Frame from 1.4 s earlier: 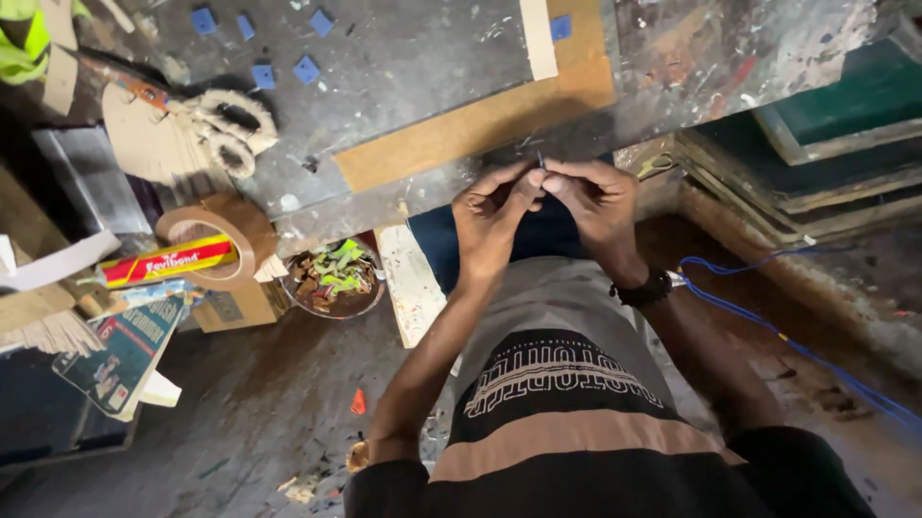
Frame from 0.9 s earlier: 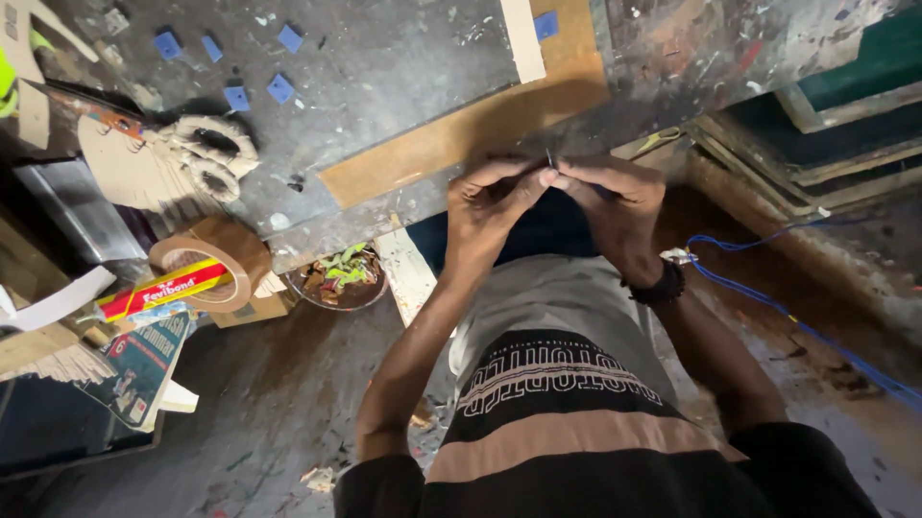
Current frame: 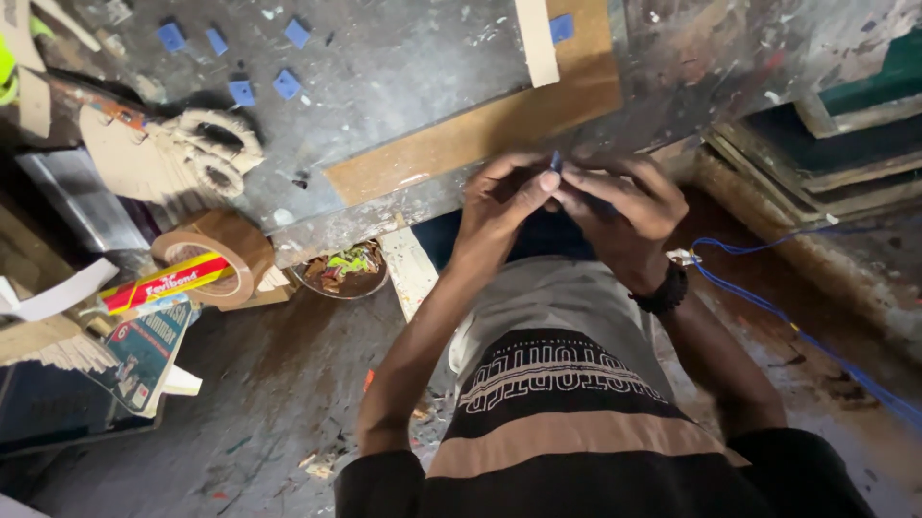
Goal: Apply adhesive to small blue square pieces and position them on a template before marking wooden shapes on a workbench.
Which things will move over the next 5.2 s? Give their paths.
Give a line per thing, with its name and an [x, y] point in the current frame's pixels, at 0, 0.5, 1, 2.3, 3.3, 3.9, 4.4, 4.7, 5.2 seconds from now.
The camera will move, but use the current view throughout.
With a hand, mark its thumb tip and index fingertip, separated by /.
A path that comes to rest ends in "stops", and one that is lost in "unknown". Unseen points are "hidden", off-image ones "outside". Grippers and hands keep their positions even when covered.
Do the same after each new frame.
small blue square piece: [556, 163] [543, 169] [542, 169] [573, 151] [567, 106] stops
left hand: [546, 182]/[550, 166] [538, 194]/[533, 173] [536, 196]/[534, 166] [502, 167]/[501, 142] [540, 88]/[565, 54] [549, 89]/[572, 58] [555, 86]/[572, 54] stops
right hand: [560, 190]/[569, 172] [553, 187]/[557, 172] [561, 186]/[568, 173] [572, 170]/[599, 151] [567, 131]/[573, 118] [566, 127]/[568, 113] [570, 126]/[567, 113] [571, 126]/[568, 114] [564, 121]/[568, 115]

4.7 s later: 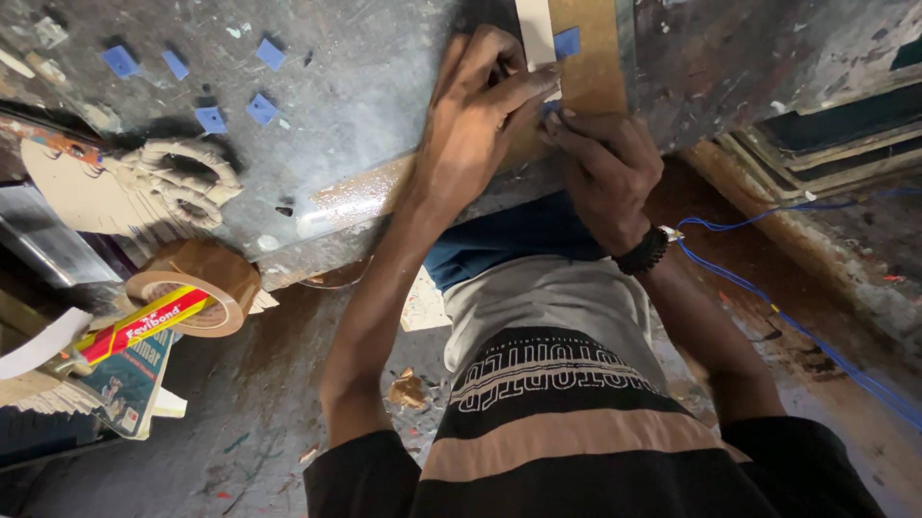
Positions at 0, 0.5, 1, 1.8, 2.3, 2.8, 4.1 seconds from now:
right hand: [556, 137]/[553, 127] [549, 133]/[553, 128] [559, 133]/[551, 124] [557, 140]/[552, 127] [563, 166]/[552, 123] [565, 164]/[546, 115] [545, 101]/[605, 58]

